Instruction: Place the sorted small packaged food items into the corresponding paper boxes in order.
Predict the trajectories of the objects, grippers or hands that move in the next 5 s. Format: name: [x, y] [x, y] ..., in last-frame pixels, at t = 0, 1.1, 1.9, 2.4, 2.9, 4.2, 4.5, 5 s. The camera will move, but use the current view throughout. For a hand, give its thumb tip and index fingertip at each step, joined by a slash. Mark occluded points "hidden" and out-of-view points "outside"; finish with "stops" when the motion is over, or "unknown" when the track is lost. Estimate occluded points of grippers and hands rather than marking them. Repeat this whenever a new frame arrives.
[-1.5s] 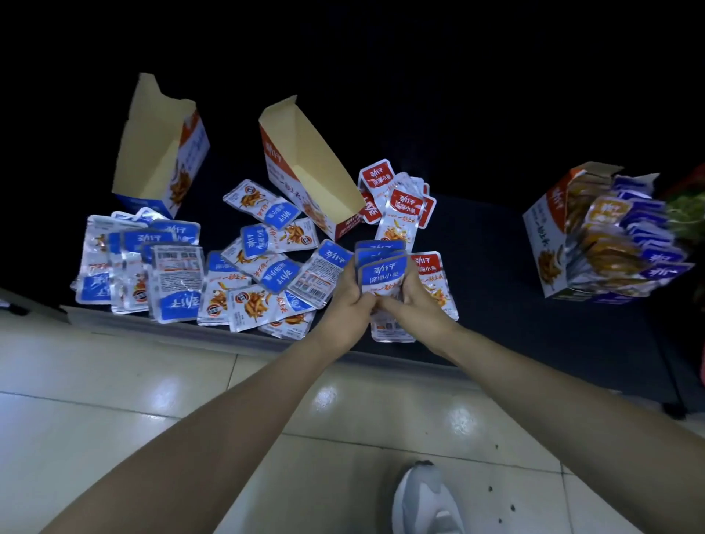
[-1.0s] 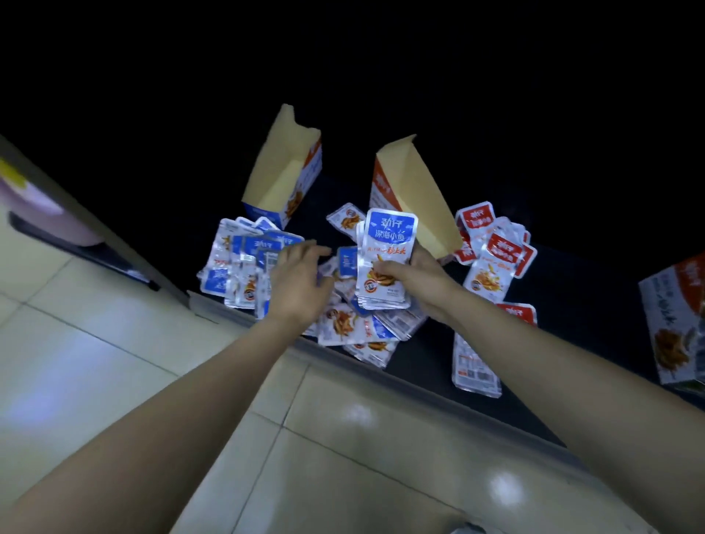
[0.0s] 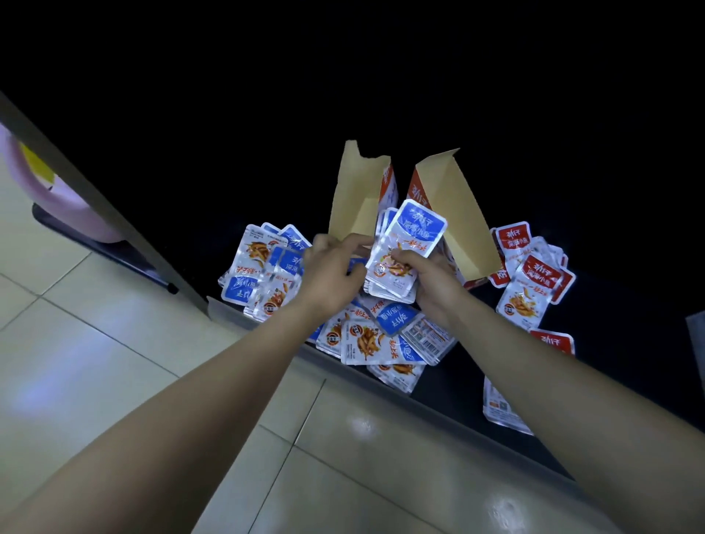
blue-fronted cardboard snack box: [361, 204] [358, 278] [352, 372] [356, 344] [356, 368] [349, 383] [335, 383] [353, 378]
stack of blue snack packets: [402, 251] [424, 301] [385, 296] [383, 254] [354, 284] [343, 317] [346, 318] [366, 323]
left hand: [355, 262]/[371, 237] [331, 299]/[336, 276] [357, 275]/[366, 259] [343, 271]/[323, 231] [336, 321]/[318, 276] [319, 323]/[301, 258] [320, 320]/[316, 261] [331, 306]/[334, 314]
right hand: [389, 255]/[388, 244] [411, 307]/[406, 286] [373, 292]/[364, 272] [392, 247]/[393, 229] [366, 269]/[381, 242] [341, 299]/[359, 244] [341, 309]/[356, 270] [384, 324]/[386, 295]

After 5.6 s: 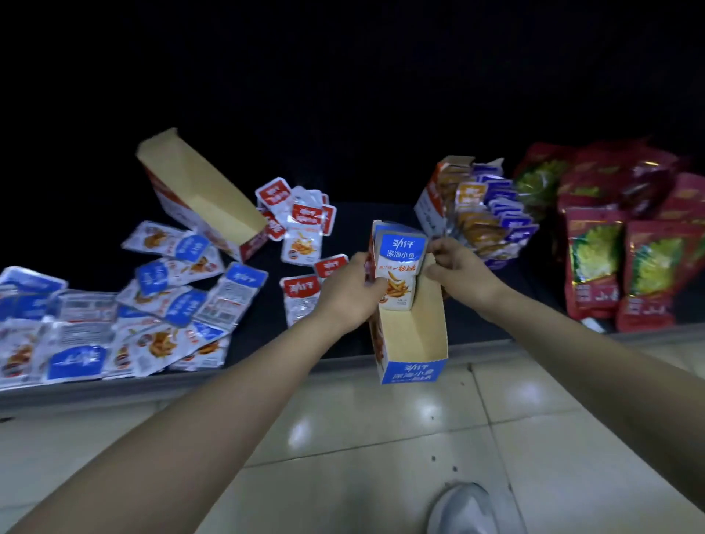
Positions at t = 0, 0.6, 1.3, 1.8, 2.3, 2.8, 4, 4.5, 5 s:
blue-fronted cardboard snack box: [408, 316] [447, 326] [443, 303] stops
stack of blue snack packets: [398, 268] [443, 282] [443, 274] stops
stack of blue snack packets: [231, 295] [231, 295] [231, 295] [234, 301] [257, 297] [254, 293] [181, 323] [167, 313] [112, 329]
left hand: [388, 274]/[378, 257] [433, 293]/[420, 270] [206, 335]/[191, 304] [197, 336]/[206, 324] [194, 328]/[198, 306] [203, 307]/[183, 302] [172, 308]/[185, 301] [145, 296]/[165, 294] [115, 320]/[106, 311]
right hand: [423, 265]/[422, 254] [457, 287]/[458, 271] [268, 336]/[253, 309] [221, 305]/[248, 286] [262, 299]/[265, 272] [257, 300]/[253, 291] [222, 354]/[183, 300] [237, 271]/[248, 255] [222, 291]/[232, 281]

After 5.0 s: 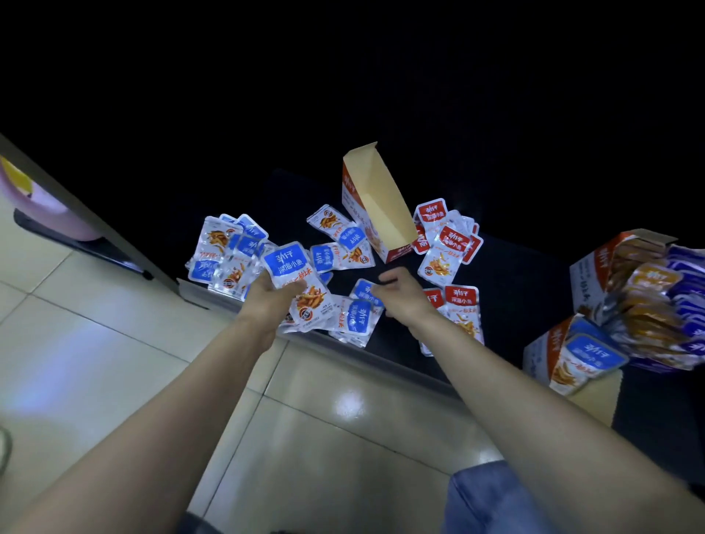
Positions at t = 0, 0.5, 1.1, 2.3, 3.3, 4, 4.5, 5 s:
blue-fronted cardboard snack box: [573, 380] [573, 380] [573, 380] [573, 380] [573, 380] [561, 422] [556, 420] [562, 378]
stack of blue snack packets: [300, 286] [283, 292] [330, 309] [352, 287] [612, 347] [576, 377] [581, 385] [581, 375]
left hand: [304, 281]/[300, 272] [288, 288]/[280, 274] [324, 296]/[328, 285] [345, 289]/[339, 277] [548, 353]/[545, 334] [560, 394]/[558, 334] [554, 402]/[568, 328] [525, 357]/[528, 324]
right hand: [371, 285]/[380, 279] [367, 310]/[380, 287] [360, 303]/[354, 276] [373, 273]/[374, 264] [610, 341]/[610, 321] [575, 375]/[602, 352] [576, 380]/[626, 332] [593, 330]/[603, 296]

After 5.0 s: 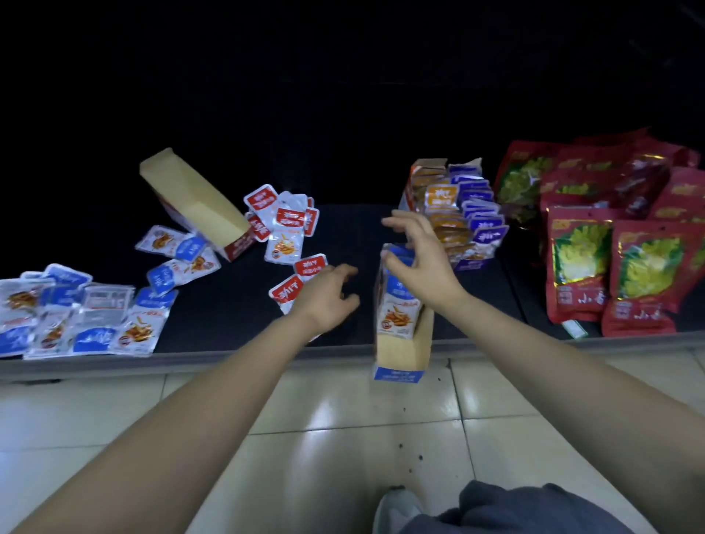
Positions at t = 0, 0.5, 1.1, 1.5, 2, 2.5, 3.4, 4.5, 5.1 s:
stack of blue snack packets: [99, 319] [99, 319] [141, 304] [173, 305] [200, 302] [206, 284] [261, 299] [265, 269] [243, 265]
blue and white snack packet: [19, 315] [19, 315] [56, 312] [98, 304] [113, 313] stops
left hand: [354, 296]/[354, 268] [133, 328]/[118, 308] [134, 314]/[109, 288] [170, 318]/[143, 296] [187, 319]/[154, 309] [198, 303]/[195, 294] [208, 322]/[213, 315] [201, 297]/[206, 294] [189, 310]/[178, 289]
right hand: [384, 251]/[384, 222] [185, 307]/[178, 291] [187, 323]/[171, 288] [204, 321]/[206, 275] [208, 311]/[220, 285] [193, 295]/[214, 280] [256, 298]/[250, 287] [259, 273]/[260, 265] [256, 277]/[241, 274]

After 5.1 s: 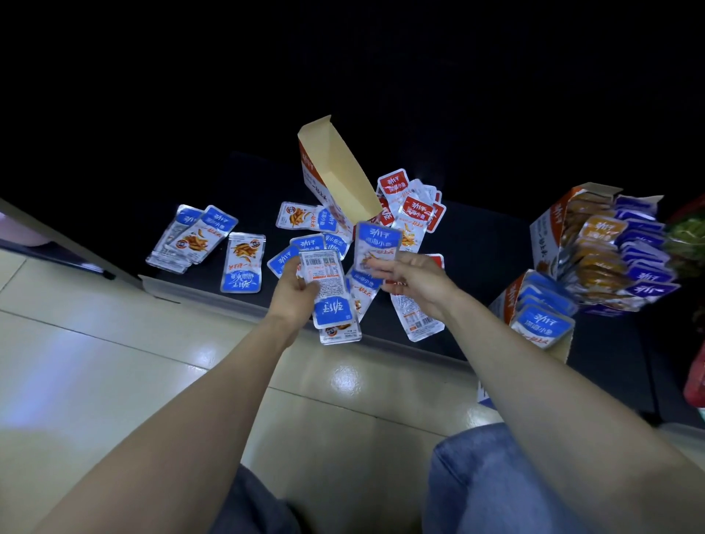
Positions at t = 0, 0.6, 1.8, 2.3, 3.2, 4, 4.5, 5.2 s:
stack of blue snack packets: [376, 253] [374, 281] [359, 307] [379, 291] [372, 279] [344, 279] [358, 251] [411, 260]
left hand: [317, 283]/[308, 259] [328, 284]/[331, 260] [321, 305]/[331, 308] [335, 302]/[343, 295] [347, 292]/[357, 286] [313, 278]/[306, 271] [349, 271]/[335, 237] [407, 268]/[403, 228]
right hand: [385, 268]/[372, 261] [375, 282]/[369, 283] [362, 312]/[361, 301] [379, 299]/[380, 290] [374, 287]/[374, 270] [344, 282]/[346, 271] [363, 275]/[367, 245] [405, 282]/[413, 247]

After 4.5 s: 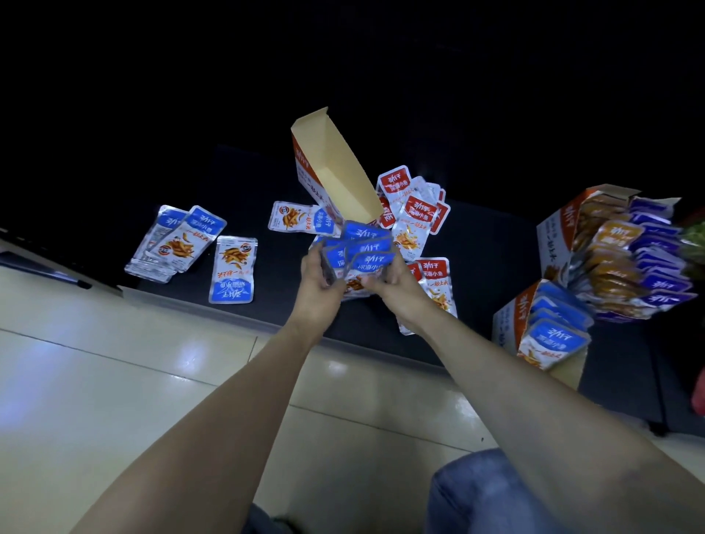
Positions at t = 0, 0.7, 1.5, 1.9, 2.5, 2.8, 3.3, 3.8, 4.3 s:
blue-fronted cardboard snack box: [536, 341] [536, 341] [530, 390] [510, 402] [514, 409] [520, 407] [527, 397] stops
stack of blue snack packets: [358, 259] [421, 274] [587, 358] [549, 364] [540, 367] [552, 377] [538, 399] stops
left hand: [349, 281]/[333, 243] [413, 282]/[408, 237] [516, 375]/[528, 317] [491, 380]/[514, 319] [507, 390]/[514, 325] [507, 395]/[519, 340] [509, 392]/[517, 338] [505, 394]/[508, 350] [510, 393]/[514, 322]
right hand: [364, 284]/[367, 251] [411, 296]/[418, 256] [565, 362]/[592, 334] [531, 358]/[545, 338] [521, 374]/[562, 338] [541, 385]/[580, 359] [552, 389]/[574, 364] [540, 390]/[564, 358] [540, 388]/[576, 344]

